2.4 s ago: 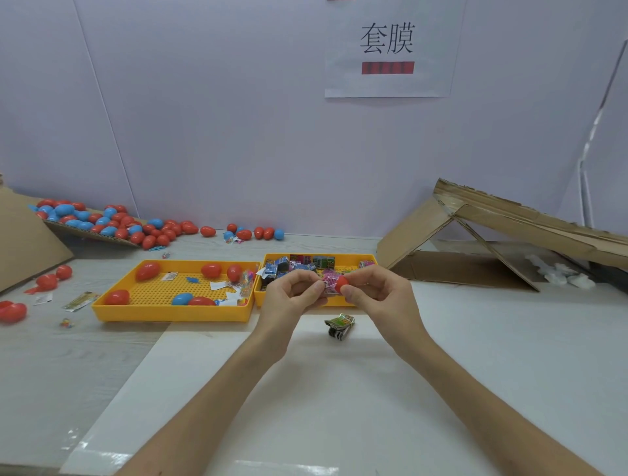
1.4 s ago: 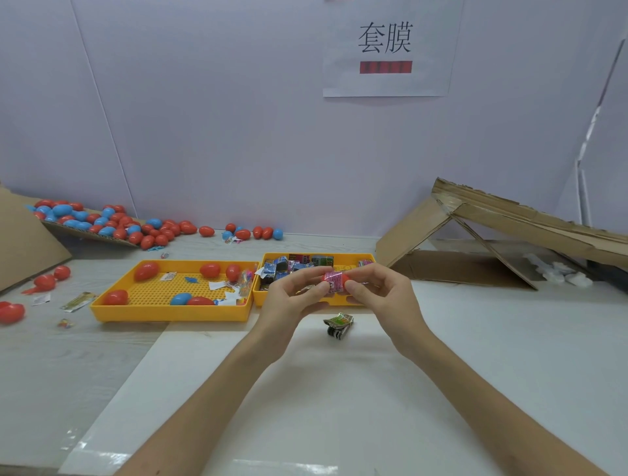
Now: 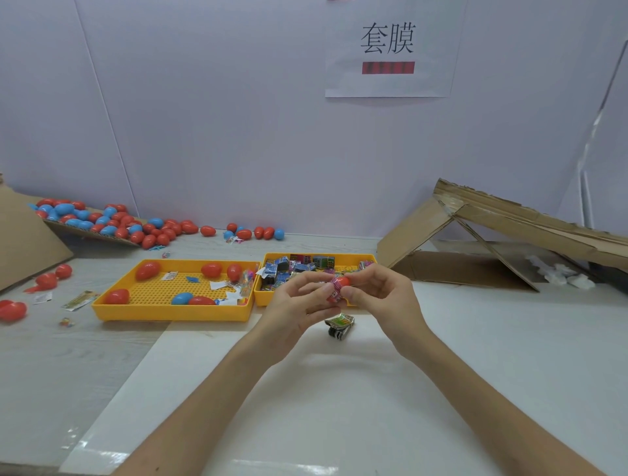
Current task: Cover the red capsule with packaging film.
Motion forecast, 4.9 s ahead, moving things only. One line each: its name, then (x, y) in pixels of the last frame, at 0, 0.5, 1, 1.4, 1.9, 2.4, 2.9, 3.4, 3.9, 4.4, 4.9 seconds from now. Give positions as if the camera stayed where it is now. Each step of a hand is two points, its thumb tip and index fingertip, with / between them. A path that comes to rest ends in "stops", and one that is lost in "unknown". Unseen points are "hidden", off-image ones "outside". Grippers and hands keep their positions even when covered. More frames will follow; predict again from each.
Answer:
red plastic capsule: (341, 287) (342, 291) (335, 291) (358, 278) (327, 283) (476, 198) (476, 198) hidden hidden hidden hidden
pink film sleeve: (336, 292) (345, 289) (333, 287) (351, 277) (329, 279) (478, 197) (478, 197) hidden hidden hidden hidden
bundle of printed film sleeves: (339, 327) (339, 327) (339, 327) (339, 327) (336, 323) (337, 322) (328, 315) (332, 310) (335, 322) (339, 327) (341, 325)
left hand: (332, 286)/(337, 280) (346, 293)/(347, 275) (337, 285)/(336, 283) (331, 290)/(332, 292) (344, 325)/(353, 318) (334, 325)/(345, 312) (330, 318)/(336, 297) (345, 314)/(342, 296) (344, 327)/(340, 321) (336, 314)/(336, 324) (332, 313)/(336, 318)
right hand: (341, 291)/(345, 282) (348, 276)/(344, 280) (336, 307)/(327, 282) (351, 283)/(360, 271) (338, 282)/(334, 272) (423, 214)/(413, 211) (348, 319)/(337, 313) (339, 306)/(339, 313) (342, 316)/(342, 318) (340, 319)/(345, 321) (346, 313)/(346, 318)

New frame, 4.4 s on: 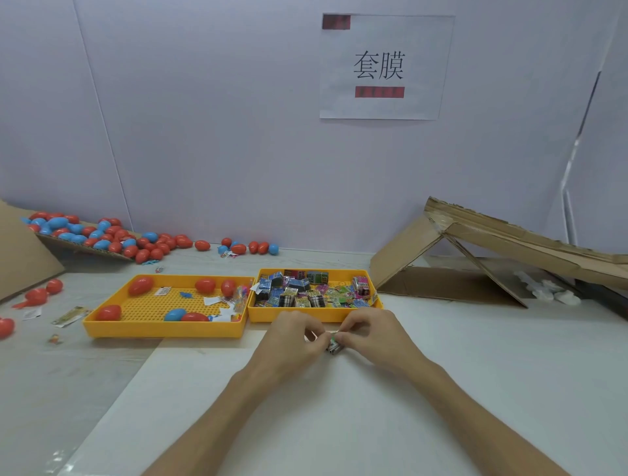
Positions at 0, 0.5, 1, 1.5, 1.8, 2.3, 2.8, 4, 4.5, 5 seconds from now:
green printed film sleeve: hidden hidden hidden (330, 329) (330, 333) (330, 332) (333, 323) (337, 323) (336, 315) (341, 317)
left hand: (329, 331)/(329, 341) (325, 329)/(329, 334) (327, 337)/(328, 329) (332, 339)/(330, 336) (335, 341)/(332, 344) (336, 341)/(328, 346) (336, 336)/(336, 341) (334, 312)/(334, 319) (333, 305)/(335, 318) (336, 303)/(341, 327)
right hand: (334, 335)/(339, 337) (339, 329)/(339, 335) (337, 325)/(336, 334) (337, 331)/(336, 337) (339, 336)/(336, 339) (340, 335)/(334, 336) (333, 325)/(338, 333) (329, 325)/(341, 318) (340, 324)/(330, 310) (346, 314)/(327, 303)

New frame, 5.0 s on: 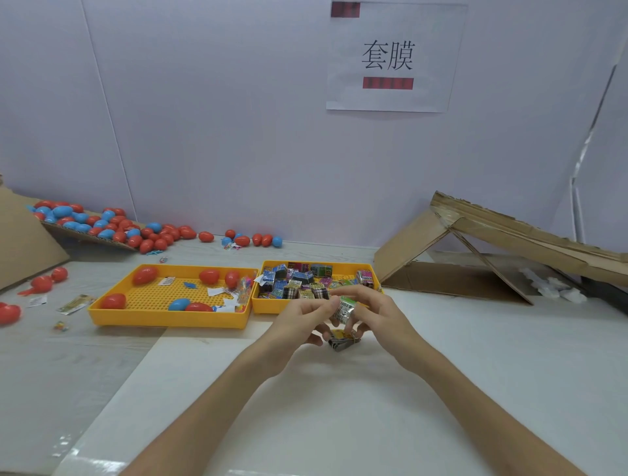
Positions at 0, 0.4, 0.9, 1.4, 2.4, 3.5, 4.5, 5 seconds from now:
green printed film sleeve: (345, 310) (346, 311) (336, 310) (344, 302) (338, 305) (340, 287) (337, 291) (342, 287)
red plastic capsule: (199, 308) (199, 308) (199, 308) (199, 308) (199, 308) hidden (319, 293) (321, 291)
left hand: (341, 296)/(345, 320) (344, 301)/(348, 321) (339, 298)/(340, 316) (342, 297)/(341, 318) (342, 294)/(348, 311) (214, 307)/(220, 292) (313, 281)/(332, 281) (316, 281)/(327, 283)
right hand: (350, 307)/(332, 295) (345, 316)/(341, 307) (340, 309)/(327, 323) (348, 304)/(341, 303) (345, 305)/(341, 310) (356, 302)/(343, 278) (353, 303)/(341, 282) (356, 300)/(346, 279)

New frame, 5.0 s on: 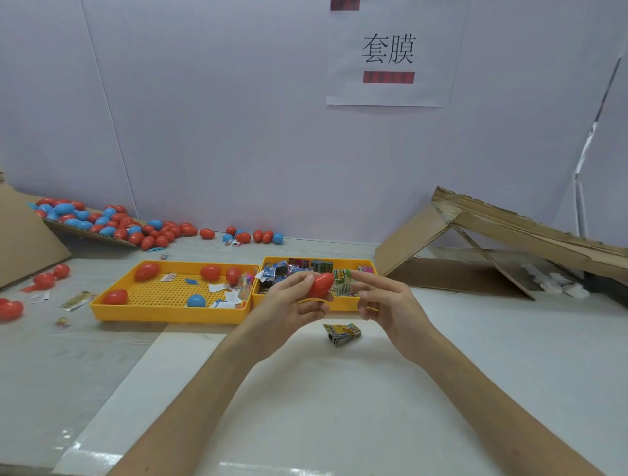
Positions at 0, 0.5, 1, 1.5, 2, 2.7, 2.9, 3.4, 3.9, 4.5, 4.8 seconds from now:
green printed film sleeve: (342, 283) (336, 289) (338, 294) (334, 302) (333, 303) (337, 298) (338, 297) (339, 296) (340, 293) (339, 296) (339, 298)
red plastic capsule: (321, 286) (325, 292) (328, 302) (324, 305) (325, 306) (330, 301) stops
left hand: (316, 277)/(327, 278) (317, 280)/(330, 291) (323, 286)/(334, 302) (323, 286)/(330, 305) (324, 285)/(330, 304) (331, 290)/(337, 290) (331, 290)/(337, 291) (332, 291)/(338, 290) (328, 291)/(339, 287) (330, 291)/(335, 294) (331, 292)/(335, 293)
right hand: (356, 296)/(346, 274) (351, 299)/(340, 286) (342, 300)/(346, 294) (336, 308)/(336, 300) (336, 304)/(337, 301) (344, 298)/(344, 297) (343, 299)/(342, 294) (347, 295)/(345, 294) (346, 292)/(345, 289) (343, 295)/(344, 295) (343, 296)/(343, 295)

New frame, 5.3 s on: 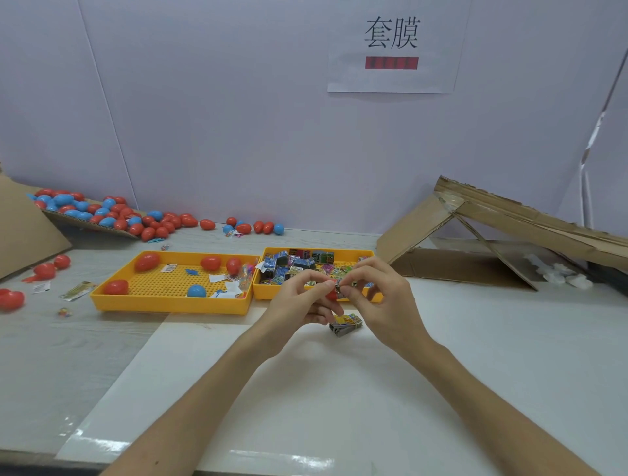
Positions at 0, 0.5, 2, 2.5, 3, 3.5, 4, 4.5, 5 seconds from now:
green printed film sleeve: (339, 290) (339, 282) (330, 286) (325, 285) (331, 292) (336, 291) (340, 289) (338, 280) (342, 284)
left hand: (333, 281)/(335, 285) (329, 281)/(334, 284) (323, 285)/(340, 274) (322, 283)/(340, 274) (325, 287)/(341, 274) (330, 291)/(341, 275) (340, 296)/(341, 270) (333, 288)/(342, 265) (334, 288)/(345, 267)
right hand: (342, 287)/(341, 285) (341, 294)/(347, 259) (331, 298)/(329, 273) (332, 296)/(329, 271) (337, 283)/(331, 283) (344, 283)/(332, 278) (349, 279)/(339, 281) (351, 272)/(337, 270) (350, 278)/(336, 276)

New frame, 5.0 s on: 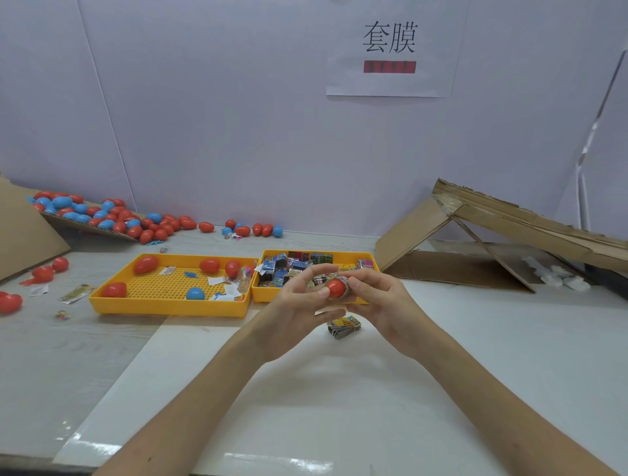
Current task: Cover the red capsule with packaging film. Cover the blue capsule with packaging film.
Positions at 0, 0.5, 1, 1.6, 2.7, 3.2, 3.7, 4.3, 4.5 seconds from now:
bundle of printed film sleeves: (343, 327) (343, 327) (343, 327) (343, 327) (343, 327) (342, 324) (341, 322) (331, 296) (331, 294)
green printed film sleeve: (341, 287) (337, 278) (337, 280) (339, 280) (343, 285) (352, 271) (570, 227) hidden hidden
red plastic capsule: (337, 288) (334, 276) (333, 280) (334, 280) (341, 279) (347, 271) (568, 226) hidden hidden
left hand: (333, 291)/(343, 270) (327, 272)/(343, 272) (331, 277)/(342, 270) (332, 279)/(335, 277) (328, 270)/(336, 284) (343, 328)/(347, 317) (337, 324)/(342, 307) (322, 293)/(326, 287) (321, 287)/(328, 283)
right hand: (349, 280)/(335, 278) (349, 277)/(339, 274) (345, 283)/(343, 273) (350, 281)/(346, 274) (339, 292)/(338, 274) (353, 271)/(353, 263) (397, 241)/(384, 243) (350, 302)/(339, 289) (347, 299)/(340, 289)

